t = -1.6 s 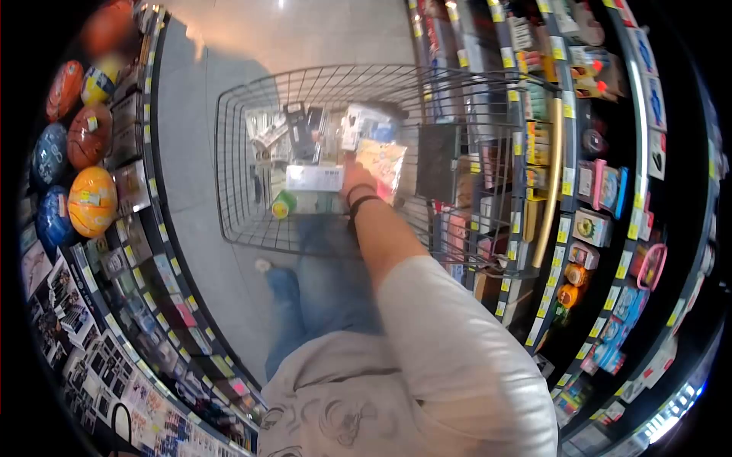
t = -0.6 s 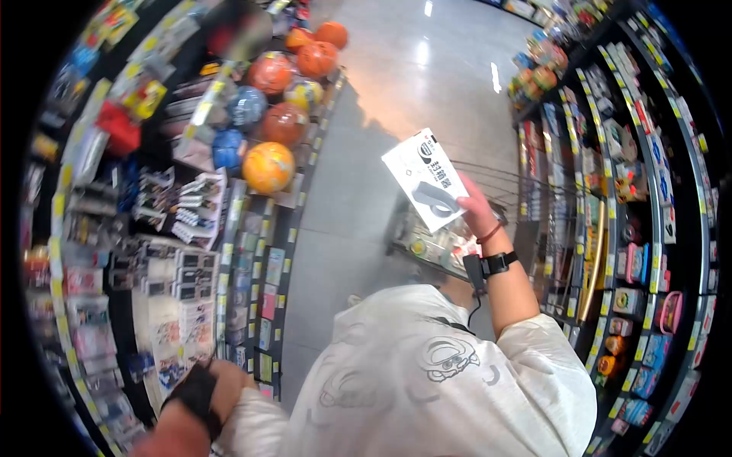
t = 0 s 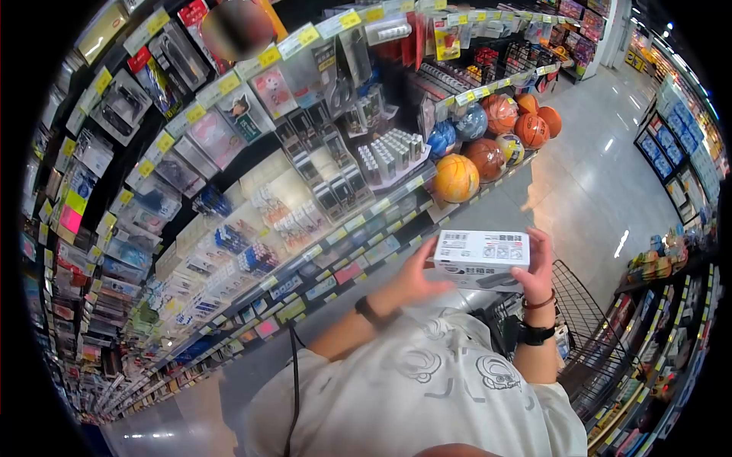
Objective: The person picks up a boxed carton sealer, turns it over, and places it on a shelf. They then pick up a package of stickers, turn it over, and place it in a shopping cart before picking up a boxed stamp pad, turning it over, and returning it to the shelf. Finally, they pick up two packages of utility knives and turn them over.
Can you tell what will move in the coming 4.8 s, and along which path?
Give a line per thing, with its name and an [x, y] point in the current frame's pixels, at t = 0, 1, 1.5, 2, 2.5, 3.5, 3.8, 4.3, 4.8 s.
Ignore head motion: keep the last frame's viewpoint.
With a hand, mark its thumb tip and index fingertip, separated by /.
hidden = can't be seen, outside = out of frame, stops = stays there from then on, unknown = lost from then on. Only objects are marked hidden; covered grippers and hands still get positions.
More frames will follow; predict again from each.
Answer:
white boxed carton sealer: [482, 256] [446, 265] [462, 266] [480, 270] [458, 278] [459, 278] [460, 272] [469, 272] [479, 274]
left hand: [450, 286]/[442, 236] [422, 285]/[408, 257] [432, 283]/[410, 255] [461, 286]/[445, 260] [443, 296]/[422, 277] [440, 319]/[413, 281] [440, 313]/[414, 271] [444, 305]/[427, 267] [455, 306]/[437, 269]
right hand: [511, 270]/[527, 229] [486, 267]/[472, 230] [502, 267]/[489, 235] [515, 271]/[502, 248] [493, 265]/[474, 247] [487, 261]/[468, 244] [488, 255]/[471, 236] [498, 256]/[481, 234] [507, 259]/[490, 237]

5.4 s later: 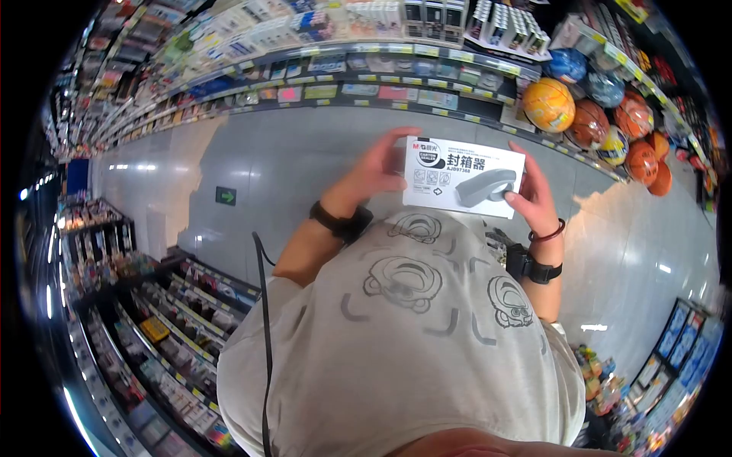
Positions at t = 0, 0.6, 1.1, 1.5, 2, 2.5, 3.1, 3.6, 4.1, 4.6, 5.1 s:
white boxed carton sealer: [463, 177] [382, 205] [283, 257] [251, 267] [227, 278] [233, 280] [244, 272] [300, 286] [416, 331] [468, 378] [447, 342]
left hand: [410, 189]/[417, 129] [332, 184]/[342, 151] [252, 259]/[251, 219] [227, 270]/[221, 242] [217, 287]/[206, 257] [223, 291]/[211, 261] [226, 285]/[221, 253] [269, 290]/[266, 254] [375, 322]/[410, 299] [456, 361]/[497, 355] [451, 308]/[490, 317]
right hand: [504, 193]/[512, 143] [421, 236]/[438, 173] [303, 274]/[311, 229] [266, 277]/[267, 236] [232, 287]/[222, 249] [237, 286]/[230, 246] [261, 288]/[259, 241] [324, 309]/[335, 259] [423, 355]/[465, 320] [459, 397]/[499, 382] [430, 361]/[469, 365]

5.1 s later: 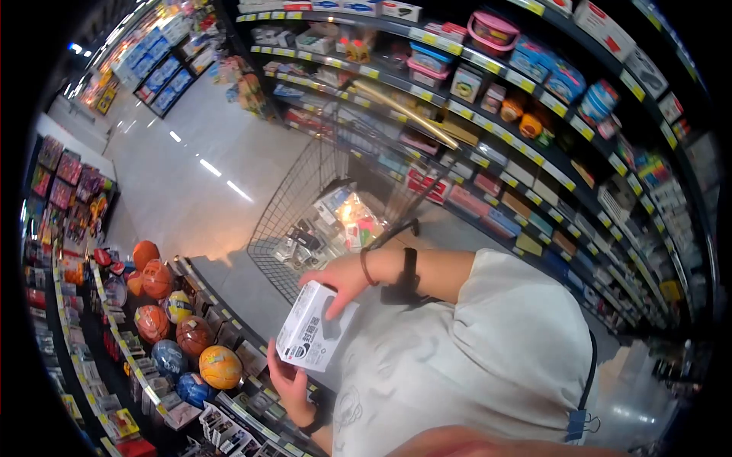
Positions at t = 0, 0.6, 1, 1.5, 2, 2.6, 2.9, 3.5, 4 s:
white boxed carton sealer: [316, 327] [381, 321] [387, 311] [533, 189] [666, 99] [663, 84] [656, 79] [651, 77] [647, 74]
left hand: [301, 365]/[273, 338] [334, 336]/[321, 301] [340, 327]/[322, 291] [485, 198]/[480, 167] [649, 91]/[645, 69] [646, 77]/[659, 61] [635, 65]/[648, 51] stops
right hand: [336, 317]/[304, 283] [406, 317]/[392, 272] [411, 308]/[395, 260] [537, 195]/[548, 161] [672, 112]/[688, 114] [669, 102]/[682, 94] [666, 94]/[672, 77] [657, 86]/[658, 66] [652, 82]/[649, 63]

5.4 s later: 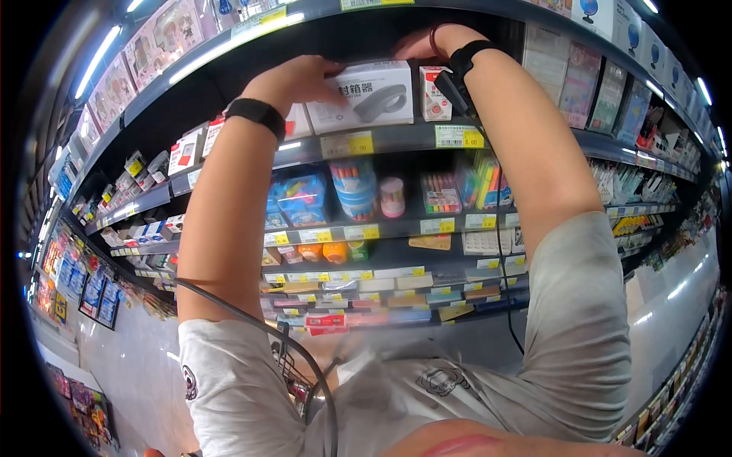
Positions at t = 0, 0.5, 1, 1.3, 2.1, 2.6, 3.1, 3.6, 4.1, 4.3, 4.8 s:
beige sticker package with pink and green patches: hidden hidden hidden hidden [272, 396] [272, 396] [272, 396] [259, 389] [206, 431] [214, 450] [266, 434]
left hand: [342, 104]/[340, 69] [341, 107]/[342, 69] [337, 113]/[340, 69] [336, 115]/[335, 65] outside outside [239, 454]/[248, 455] [229, 452]/[236, 450] outside/[215, 456] outside outside/[279, 452]
right hand: [393, 69]/[393, 59] [394, 69]/[386, 56] [368, 67]/[366, 62] [370, 65]/[369, 60] [281, 353]/[272, 343] [240, 415]/[242, 412] [287, 384]/[287, 381] [264, 388]/[269, 387] [218, 439]/[212, 432] outside/[225, 450] [279, 453]/[274, 444]

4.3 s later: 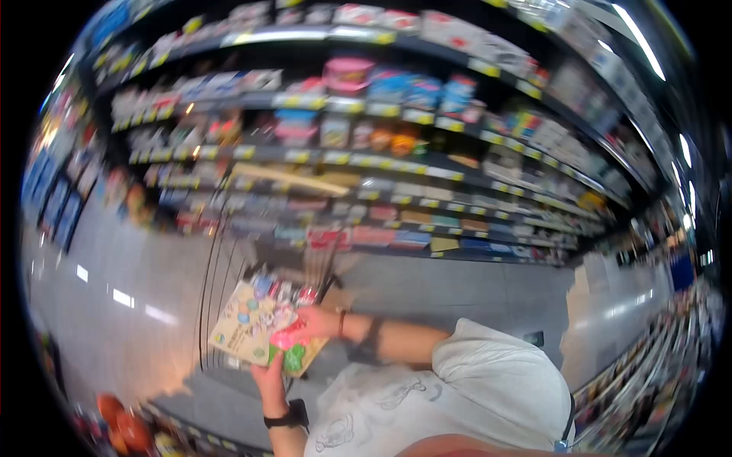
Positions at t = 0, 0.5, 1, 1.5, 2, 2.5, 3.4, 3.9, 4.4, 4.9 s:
beige sticker package with pink and green patches: [265, 329] [385, 260] [323, 338] outside outside outside [585, 346] [596, 329] [620, 337] [621, 348]
left hand: [280, 352]/[271, 342] [394, 297]/[388, 290] [358, 366]/[346, 364] outside outside [497, 427]/[493, 434] [586, 313]/[586, 320] [599, 311]/[596, 316] [616, 332]/[616, 335] [616, 331]/[614, 332]
right hand: [293, 333]/[286, 324] [409, 274]/[399, 267] [351, 346]/[342, 344] outside outside [469, 435]/[468, 437] [570, 334]/[572, 336] [584, 326]/[588, 328] [612, 344]/[610, 346] [617, 347]/[617, 350]

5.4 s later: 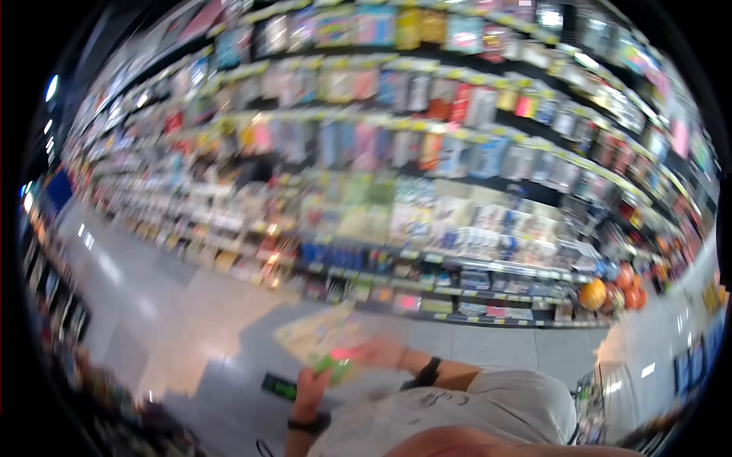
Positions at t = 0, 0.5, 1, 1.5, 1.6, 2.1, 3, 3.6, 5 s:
beige sticker package with pink and green patches: [324, 344] [309, 350] [291, 373] [310, 367] [323, 372] [474, 373] [601, 430] [621, 426] [617, 364]
left hand: [329, 370]/[332, 368] [319, 380]/[321, 373] [302, 392]/[303, 384] [327, 398]/[327, 399] [340, 406]/[340, 403] [455, 420]/[454, 417] [566, 447]/[566, 448] [593, 425]/[591, 427] [605, 360]/[605, 362]
right hand: [356, 360]/[343, 350] [339, 378]/[338, 371] [332, 395]/[334, 389] [357, 397]/[358, 389] [368, 404]/[368, 395] [486, 416]/[482, 408] outside/[586, 454] [603, 448]/[596, 456] [617, 387]/[617, 384]

